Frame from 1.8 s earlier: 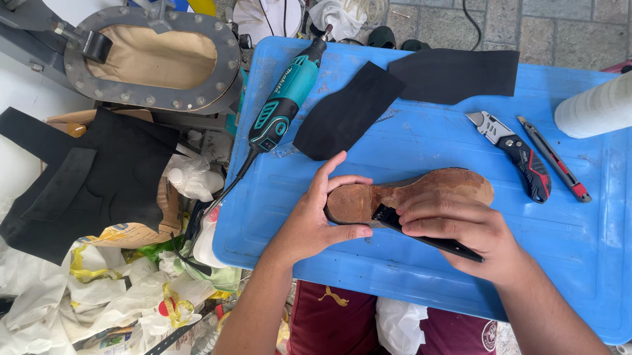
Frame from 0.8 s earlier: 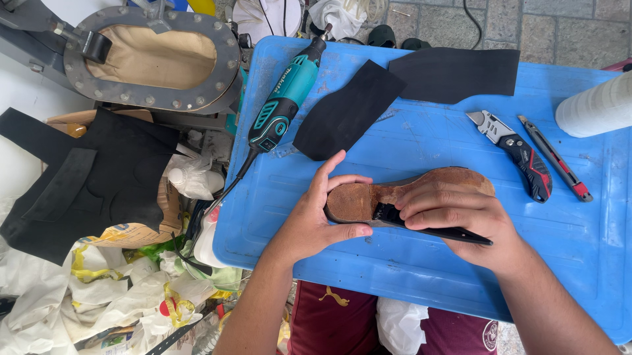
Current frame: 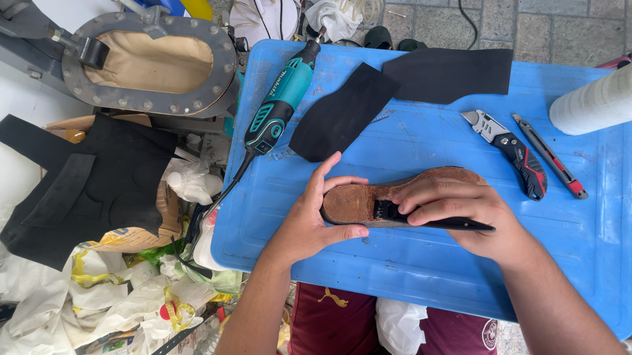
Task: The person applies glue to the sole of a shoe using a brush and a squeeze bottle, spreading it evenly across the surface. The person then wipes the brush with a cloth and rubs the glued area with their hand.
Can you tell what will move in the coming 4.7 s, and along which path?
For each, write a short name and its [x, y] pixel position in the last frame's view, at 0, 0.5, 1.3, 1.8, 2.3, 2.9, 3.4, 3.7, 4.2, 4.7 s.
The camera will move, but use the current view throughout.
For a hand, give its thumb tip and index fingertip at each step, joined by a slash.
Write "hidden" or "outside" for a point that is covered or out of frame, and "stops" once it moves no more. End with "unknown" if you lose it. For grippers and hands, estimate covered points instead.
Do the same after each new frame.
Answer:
brown-soled shoe: [401, 193] [400, 194] [402, 193] [401, 194] [401, 195] [402, 196] [404, 196] [405, 196] [405, 201] [418, 223]
black brush: [434, 219] [443, 216] [432, 214] [429, 234] [432, 233] [453, 221] [458, 221] [455, 224] [479, 219] [588, 201]
left hand: [368, 236]/[339, 152] [369, 236]/[338, 152] [370, 236]/[340, 152] [370, 235]/[340, 152] [369, 236]/[339, 153] [368, 235]/[340, 152] [369, 235]/[340, 153] [369, 237]/[340, 153] [368, 238]/[339, 154] [378, 206]/[399, 128]
right hand: [431, 228]/[414, 222] [431, 228]/[423, 222] [426, 223]/[410, 213] [423, 243]/[406, 232] [438, 247]/[409, 231] [445, 230]/[429, 224] [453, 231]/[436, 223] [464, 236]/[434, 226] [482, 232]/[455, 222] [584, 209]/[578, 198]

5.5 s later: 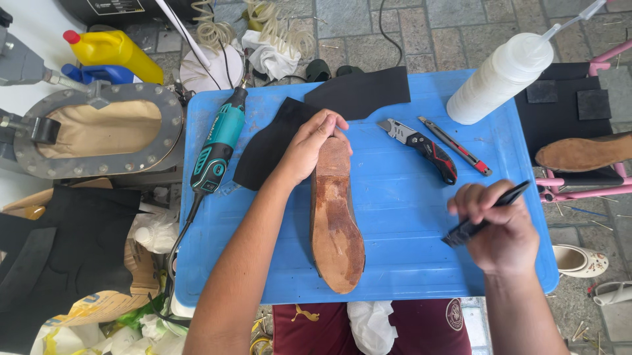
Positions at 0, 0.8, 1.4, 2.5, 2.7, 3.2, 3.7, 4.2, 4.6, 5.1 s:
black brush: [486, 214] [473, 117] [415, 195] [405, 195] [406, 199] [415, 205] [418, 214] [416, 225] [417, 236] [424, 247]
white squeeze bottle: [500, 79] [508, 73] [412, 156] [407, 158] [406, 162] [405, 172] [404, 182] [403, 193] [403, 206] [404, 218]
left hand: [328, 118]/[342, 133] [311, 132]/[345, 138] [299, 121]/[337, 129] [306, 118]/[339, 126] stops
right hand: [489, 216]/[493, 213] [527, 89]/[484, 65] [388, 179]/[396, 160] [383, 180]/[392, 162] [383, 185]/[390, 167] [383, 195]/[390, 177] [387, 207]/[392, 188] [387, 218]/[392, 199] [387, 233]/[391, 210] [392, 247]/[394, 227]

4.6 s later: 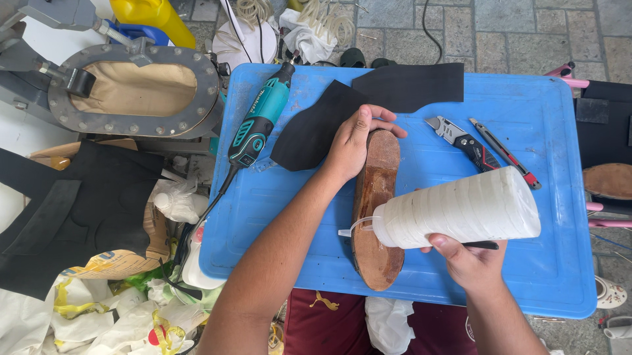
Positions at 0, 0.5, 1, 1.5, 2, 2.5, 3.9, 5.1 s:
brown-soled shoe: [374, 207] [376, 207] [376, 208] [378, 210] [378, 209] [379, 210] [389, 209] [389, 210]
black brush: [467, 244] [470, 256] [477, 274] [508, 235] [533, 137] [505, 177] [425, 214] [447, 216]
white squeeze bottle: [457, 211] [456, 223] [458, 241] [516, 195] [573, 88] [565, 92] stops
right hand: [434, 236]/[440, 214] [435, 251]/[439, 231] [437, 267]/[445, 233] [534, 206]/[497, 195] [591, 96]/[497, 106] [557, 129]/[513, 130] [406, 212]/[413, 194] [429, 219]/[430, 206]

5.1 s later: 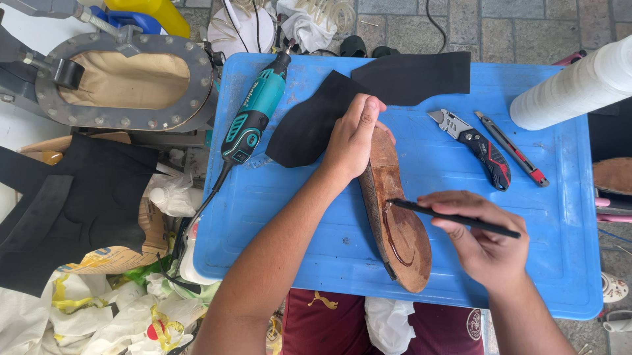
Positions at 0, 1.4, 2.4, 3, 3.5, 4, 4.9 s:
black brush: [452, 218] [437, 250] [441, 256] [443, 255] [441, 271] [441, 273] [450, 262]
right hand: [434, 221]/[435, 207] [419, 252]/[423, 237] [424, 259]/[427, 244] [424, 256]/[428, 241] [419, 273]/[426, 257] [423, 275]/[427, 259] [436, 267]/[437, 251]

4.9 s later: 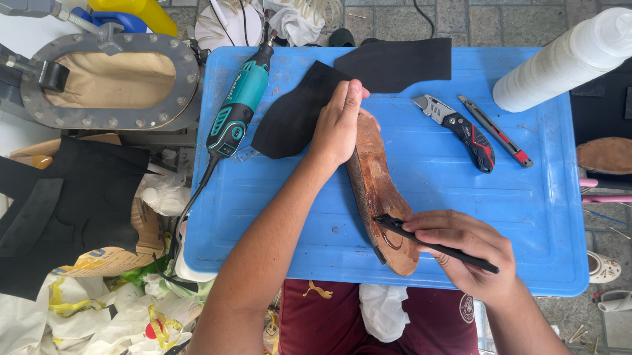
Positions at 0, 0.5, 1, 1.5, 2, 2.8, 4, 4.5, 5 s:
brown-soled shoe: [378, 193] [377, 193] [377, 192] [378, 193] [382, 190] [384, 190] [377, 195] [396, 176] [391, 175]
black brush: [434, 245] [437, 258] [443, 269] [451, 247] [456, 250] [457, 241] [448, 252] [439, 253] [452, 226]
left hand: [353, 82]/[367, 98] [351, 81]/[365, 97] [350, 82]/[363, 98] [351, 79]/[366, 103] [363, 73]/[367, 101] [365, 74]/[364, 102] [350, 210]/[346, 191] [373, 173]/[380, 166] [366, 166]/[378, 155]
right hand: [421, 250]/[421, 234] [423, 265]/[420, 248] [430, 273]/[430, 257] [436, 251]/[439, 236] [437, 255]/[440, 240] [445, 251]/[442, 238] [433, 257]/[434, 243] [418, 249]/[431, 237] [441, 224]/[445, 218]

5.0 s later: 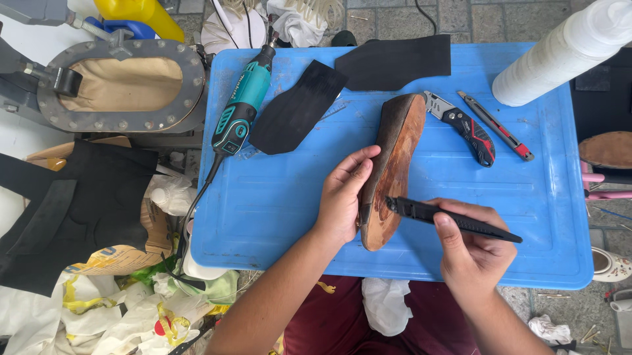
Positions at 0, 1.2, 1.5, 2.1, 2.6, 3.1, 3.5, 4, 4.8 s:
black brush: [452, 219] [440, 228] [441, 214] [448, 198] [442, 197] [438, 212] [436, 235] [423, 256] [422, 237]
right hand: [441, 218]/[445, 211] [422, 226]/[431, 213] [422, 213]/[432, 203] [433, 197]/[437, 193] [431, 197]/[434, 192] [425, 211]/[430, 203] [420, 231]/[429, 222] [410, 248]/[420, 240] [405, 232]/[419, 225]

